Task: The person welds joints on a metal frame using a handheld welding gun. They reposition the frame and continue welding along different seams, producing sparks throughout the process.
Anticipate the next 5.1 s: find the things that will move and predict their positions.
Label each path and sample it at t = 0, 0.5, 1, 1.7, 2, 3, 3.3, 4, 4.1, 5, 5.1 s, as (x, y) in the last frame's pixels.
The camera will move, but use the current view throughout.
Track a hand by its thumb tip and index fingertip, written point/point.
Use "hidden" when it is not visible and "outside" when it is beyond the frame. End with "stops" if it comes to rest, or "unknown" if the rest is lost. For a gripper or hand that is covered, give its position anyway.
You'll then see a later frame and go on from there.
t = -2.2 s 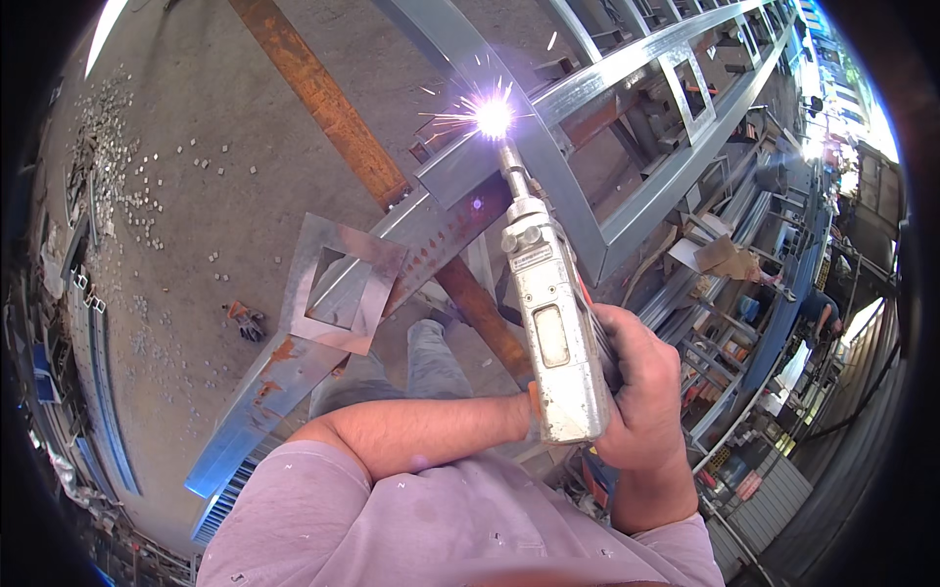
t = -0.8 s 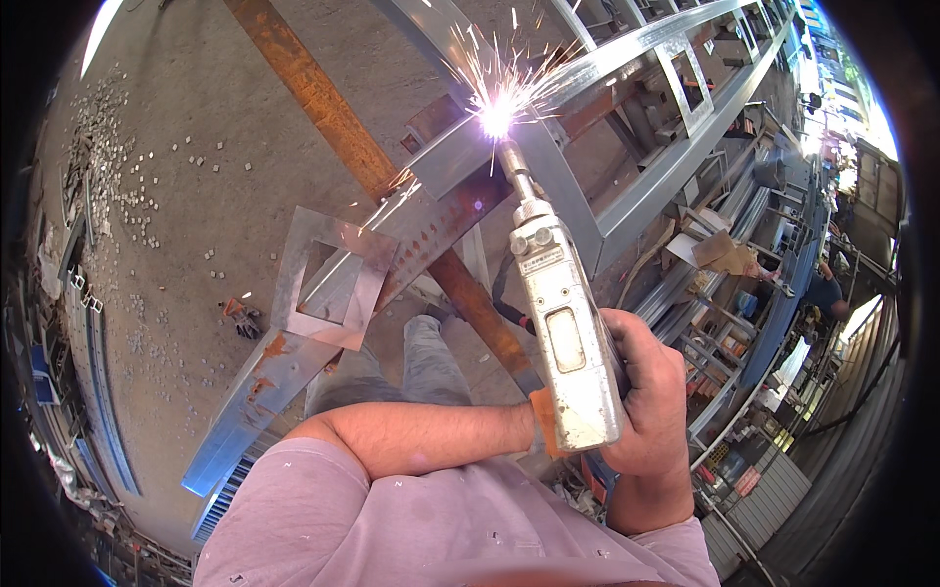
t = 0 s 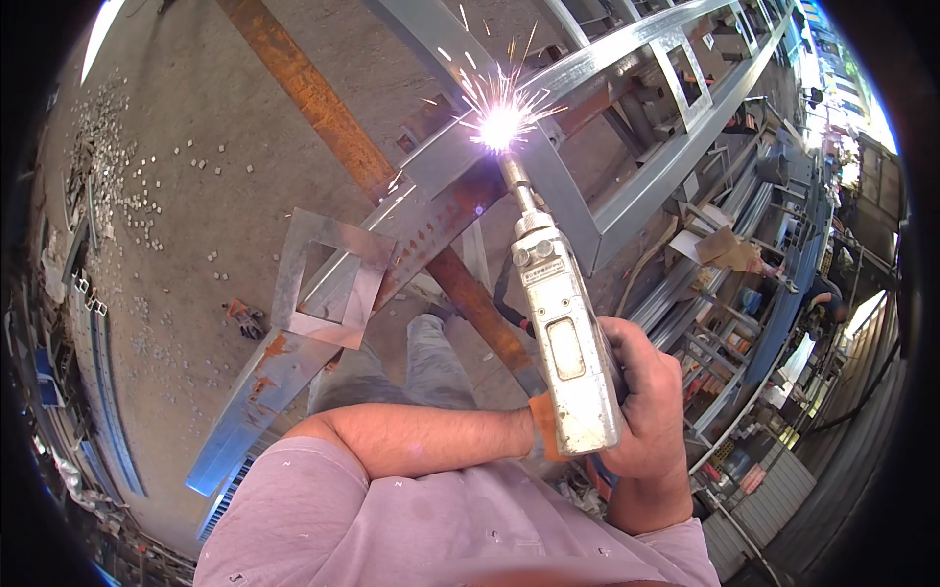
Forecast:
silver handheld welding gun with cable: (564, 335) (554, 347) (537, 349) (501, 337) (501, 327) (567, 306) (569, 292) (581, 293) (581, 292) (602, 288) (603, 289)
left hand: (596, 374)/(629, 378) (591, 397)/(621, 402) (576, 399)/(608, 406) (560, 396)/(594, 401) (565, 390)/(599, 394) (586, 381)/(622, 378) (588, 402)/(609, 389) (595, 392)/(617, 370) (593, 388)/(615, 371) unknown
right hand: (581, 387)/(591, 335) (563, 395)/(586, 342) (576, 408)/(584, 348) (557, 389)/(570, 324) (556, 379)/(568, 316) (572, 376)/(579, 303) (575, 370)/(578, 295) (605, 356)/(585, 294) (609, 354)/(586, 292) (615, 357)/(591, 294) (617, 357)/(592, 295)

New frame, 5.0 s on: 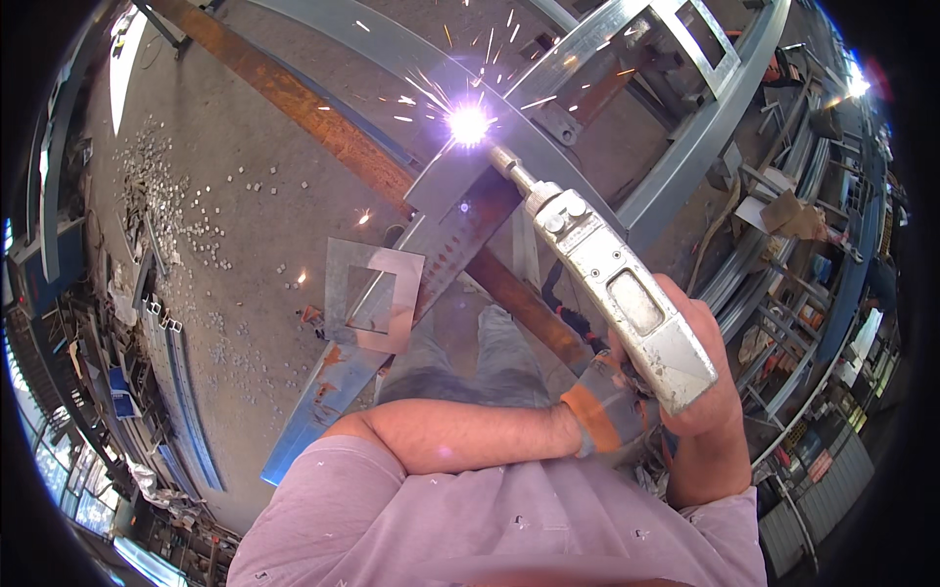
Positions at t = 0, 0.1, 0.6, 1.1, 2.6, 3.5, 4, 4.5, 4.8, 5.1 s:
silver handheld welding gun with cable: (621, 291) (622, 291) (623, 297) (626, 298) (633, 311) (633, 314) (629, 315) (623, 313) (622, 301) (627, 323)
right hand: (630, 365)/(615, 295) (632, 366)/(616, 295) (625, 380)/(617, 298) (635, 374)/(620, 306) (634, 391)/(633, 319) (634, 392)/(634, 323) (635, 387)/(632, 322) (634, 384)/(632, 324) (639, 382)/(631, 318) (630, 397)/(630, 328)

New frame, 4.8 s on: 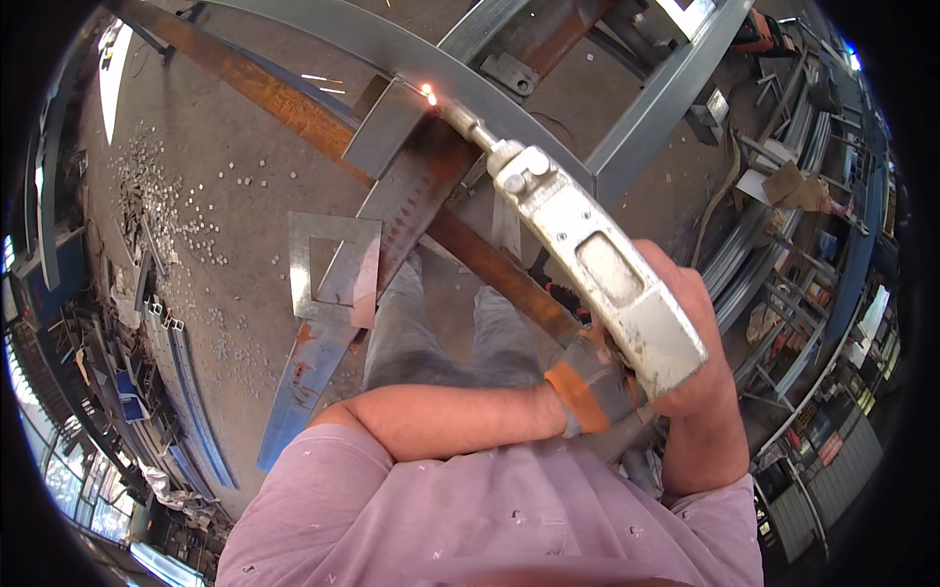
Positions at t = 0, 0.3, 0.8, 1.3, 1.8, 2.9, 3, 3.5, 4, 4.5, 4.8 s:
silver handheld welding gun with cable: (596, 260) (604, 285) (599, 269) (596, 273) (596, 271) (724, 320) (752, 352) hidden (580, 242) (535, 206) (530, 210)
left hand: (621, 363)/(659, 335) (631, 362)/(670, 335) (615, 362)/(660, 329) (618, 346)/(656, 327) (620, 372)/(657, 332) (644, 418)/(643, 373) (586, 410)/(576, 363) (265, 360)/(248, 364) (263, 363)/(242, 364) stops
right hand: (613, 349)/(602, 274) (606, 367)/(603, 287) (596, 366)/(598, 276) (591, 380)/(590, 273) (596, 356)/(593, 276) (723, 397)/(709, 368) (755, 399)/(749, 366) unknown

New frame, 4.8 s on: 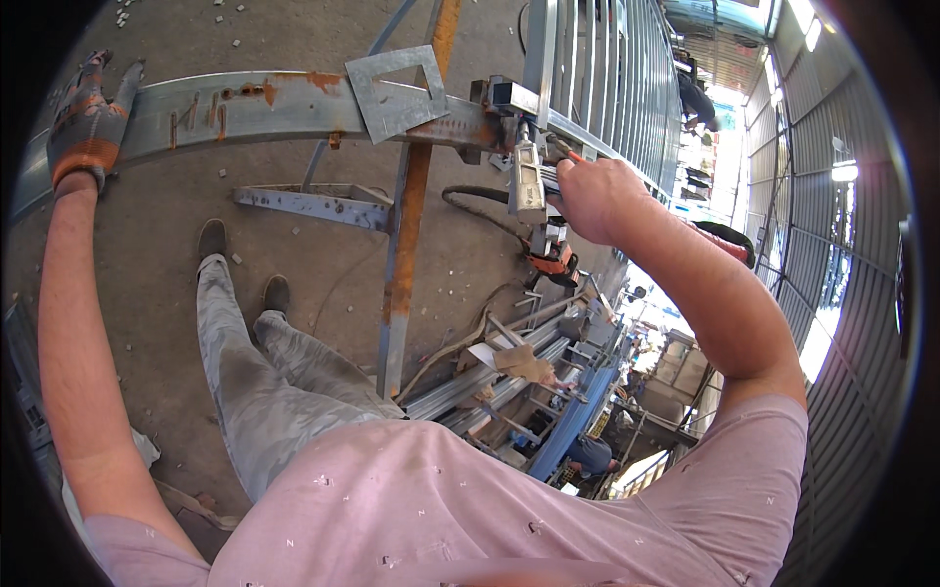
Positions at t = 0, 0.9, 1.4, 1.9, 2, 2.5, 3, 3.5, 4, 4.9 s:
silver handheld welding gun with cable: (529, 179) (520, 177) (522, 177) (524, 177) (525, 177) (527, 178) (529, 178) (536, 181) (613, 241) (605, 398)
left hand: (125, 77)/(99, 57) (125, 77)/(102, 54) (126, 80)/(102, 57) (114, 83)/(97, 59) (112, 88)/(101, 58) (125, 79)/(104, 54) (126, 73)/(103, 52) (127, 73)/(101, 56) (123, 71)/(98, 56) (231, 365)/(207, 352)

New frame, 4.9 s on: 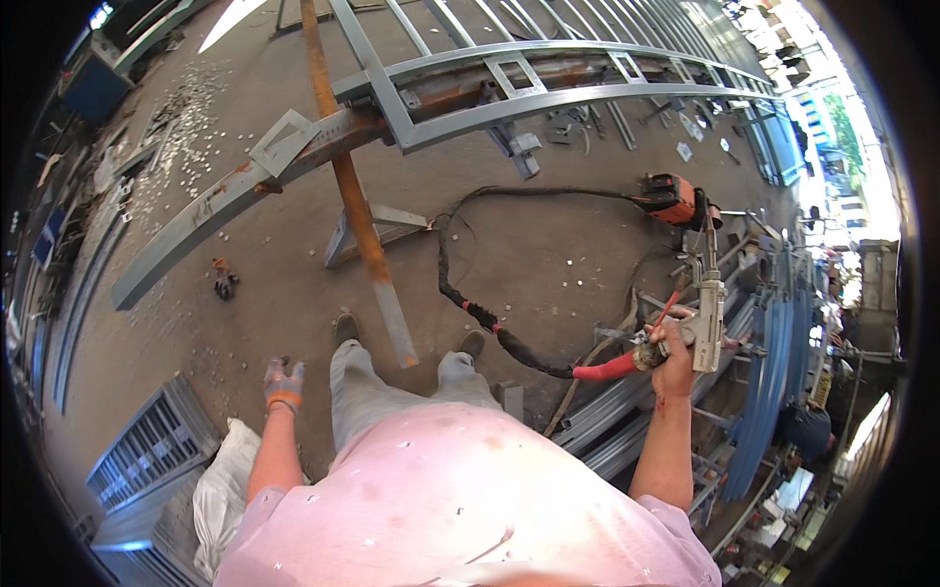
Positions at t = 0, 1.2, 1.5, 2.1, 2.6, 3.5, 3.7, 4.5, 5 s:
silver handheld welding gun with cable: (707, 316) hidden hidden outside (566, 50) (460, 105) (455, 114) (449, 120) (451, 122)
left hand: (298, 364)/(282, 357) (493, 145)/(478, 127) (482, 123)/(460, 114) (586, 106)/(559, 90) (615, 156)/(600, 146) (528, 238)/(516, 239) (520, 252)/(505, 250) (508, 262)/(505, 263) (516, 256)/(511, 261)

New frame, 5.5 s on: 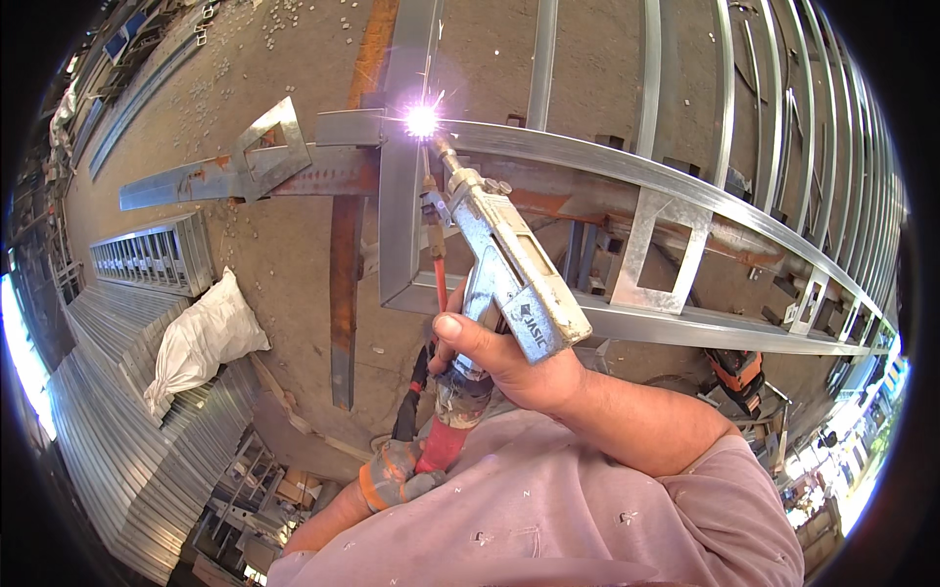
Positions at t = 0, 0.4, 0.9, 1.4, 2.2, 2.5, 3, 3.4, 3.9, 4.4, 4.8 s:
silver handheld welding gun with cable: (510, 266) (510, 268) (508, 271) (504, 276) (543, 273) (799, 269) (873, 422) hidden (756, 54) (670, 59) (659, 63)
left hand: (435, 479)/(433, 468) (438, 482)/(437, 471) (437, 484)/(438, 473) (441, 484)/(440, 474) (487, 480)/(485, 459) (587, 468)/(594, 434) (418, 354)/(417, 345) (291, 152)/(261, 146) (291, 143)/(263, 135) (280, 159)/(249, 145) (276, 163)/(246, 147)
right hand: (434, 320)/(448, 316) (436, 326)/(450, 320) (437, 332)/(452, 329) (438, 339)/(451, 337) (508, 368)/(498, 350) (773, 370)/(736, 337) (847, 456)/(852, 433) unknown

